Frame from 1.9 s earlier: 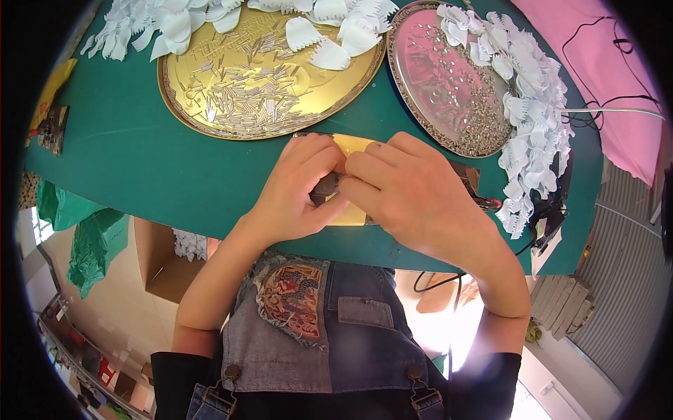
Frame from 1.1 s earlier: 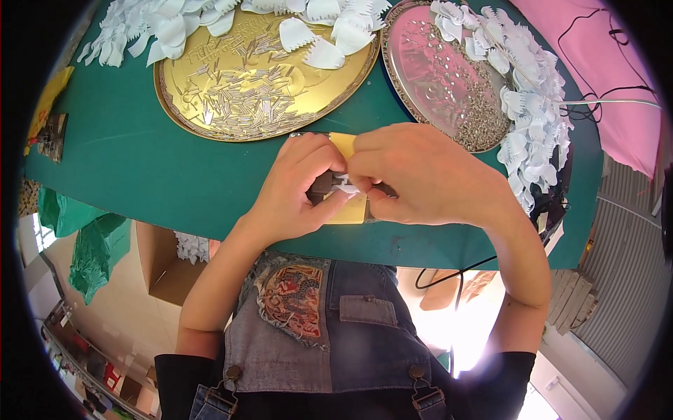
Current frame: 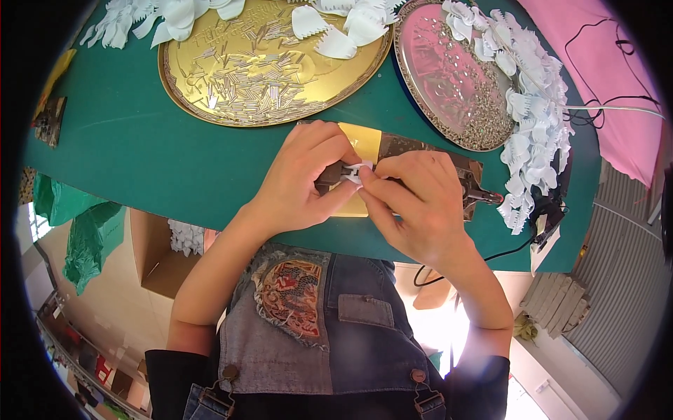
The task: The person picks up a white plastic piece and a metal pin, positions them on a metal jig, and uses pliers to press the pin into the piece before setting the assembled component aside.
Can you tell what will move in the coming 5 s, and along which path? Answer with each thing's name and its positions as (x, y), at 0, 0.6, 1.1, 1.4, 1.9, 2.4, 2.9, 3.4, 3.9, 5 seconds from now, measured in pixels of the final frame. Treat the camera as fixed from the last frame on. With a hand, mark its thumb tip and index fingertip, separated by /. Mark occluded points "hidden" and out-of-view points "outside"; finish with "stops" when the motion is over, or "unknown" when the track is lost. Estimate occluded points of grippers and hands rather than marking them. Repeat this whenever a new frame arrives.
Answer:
white plastic claw clip: (354, 173) (351, 171) (356, 173) (351, 172) (342, 175) (339, 174) (252, 167) hidden hidden hidden
white plastic clip half: (308, 22) (308, 22) (308, 22) (308, 22) (308, 22) (308, 22) (308, 22) (308, 22) (296, 13) (364, 187)
red-handled press lever: (494, 197) (494, 197) (494, 197) (488, 198) (513, 209) (514, 209) (497, 199) stops
left hand: (353, 184)/(348, 165) (350, 183)/(348, 165) (354, 181)/(352, 162) (353, 180)/(349, 167) (347, 178)/(343, 168) (346, 183)/(342, 167) (245, 191)/(212, 170) (137, 153)/(121, 138) (282, 18)/(281, 3) (333, 209)/(365, 196)
right hand: (372, 193)/(368, 179) (373, 189)/(365, 180) (390, 179)/(385, 167) (493, 181)/(493, 177) (544, 198)/(527, 211) (530, 194)/(522, 191) (512, 200)/(507, 196) (519, 193)/(515, 189) (506, 216)/(503, 211) (507, 106)/(515, 94)

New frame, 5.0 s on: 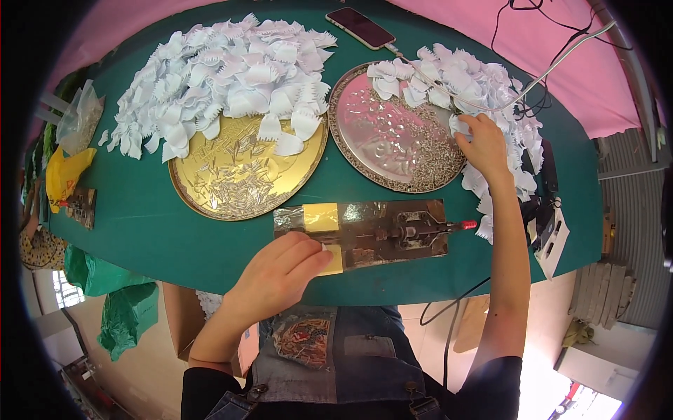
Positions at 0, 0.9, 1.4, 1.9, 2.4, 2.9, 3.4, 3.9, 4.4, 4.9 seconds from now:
white plastic clip half: (460, 126) (438, 137) (313, 221) (318, 228) (323, 235) stops
left hand: (310, 269)/(326, 255) (325, 250)/(321, 243) (323, 251)/(309, 226) (322, 251)/(313, 232) stops
right hand: (458, 134)/(463, 119) (428, 141)/(446, 135) (318, 236)/(328, 223) (325, 235)/(328, 227) (286, 172)/(285, 167) (334, 227)/(328, 219) (341, 245)/(338, 238) (339, 243)/(338, 236) (418, 139)/(420, 131) (408, 142)/(410, 141)

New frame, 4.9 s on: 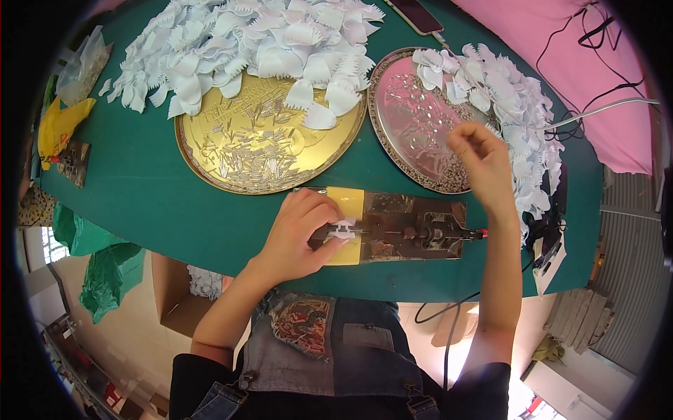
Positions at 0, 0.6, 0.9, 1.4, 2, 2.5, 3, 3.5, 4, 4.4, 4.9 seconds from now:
right hand: (447, 141)/(447, 140) (388, 197)/(389, 190) (352, 226)/(354, 218) (352, 227)/(355, 219) (351, 233)/(353, 224) (360, 249)/(352, 232) (352, 263)/(349, 255) (350, 245)/(350, 241) (361, 229)/(361, 225) (360, 231)/(361, 227) (364, 227)/(362, 221)

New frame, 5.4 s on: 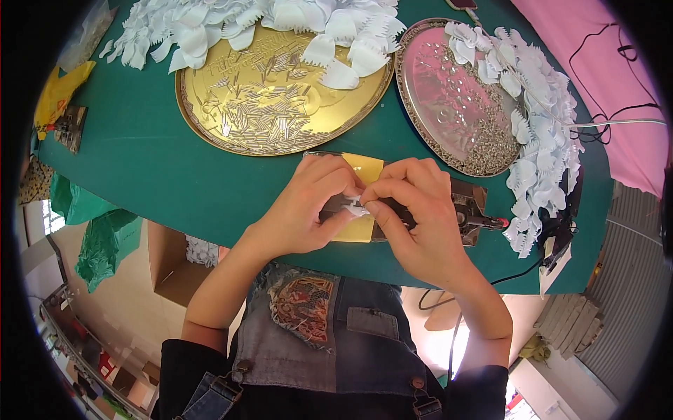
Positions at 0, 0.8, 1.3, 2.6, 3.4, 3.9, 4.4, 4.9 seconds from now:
white plastic clip half: (356, 210) (357, 210) (354, 210) (355, 207) (350, 208) (347, 211) (350, 208) (117, 220)
white plastic clip half: (356, 199) (355, 200) (366, 195) (360, 197) (355, 197) (352, 201) (351, 199) (118, 211)
red-handled press lever: (502, 223) (502, 223) (502, 223) (497, 223) (529, 238) (535, 240) (509, 229) (493, 225)
left hand: (351, 213)/(348, 197) (353, 211)/(348, 196) (348, 212)/(350, 197) (354, 210)/(352, 196) (355, 207)/(340, 199) (356, 209)/(340, 201) (356, 215)/(348, 198) (112, 224)/(112, 227)
right hand: (376, 207)/(374, 201) (366, 209)/(368, 200) (367, 214)/(365, 202) (496, 204)/(498, 195) (543, 216)/(533, 235) (550, 224)/(533, 244) (526, 219)/(518, 219) (502, 217)/(494, 211)

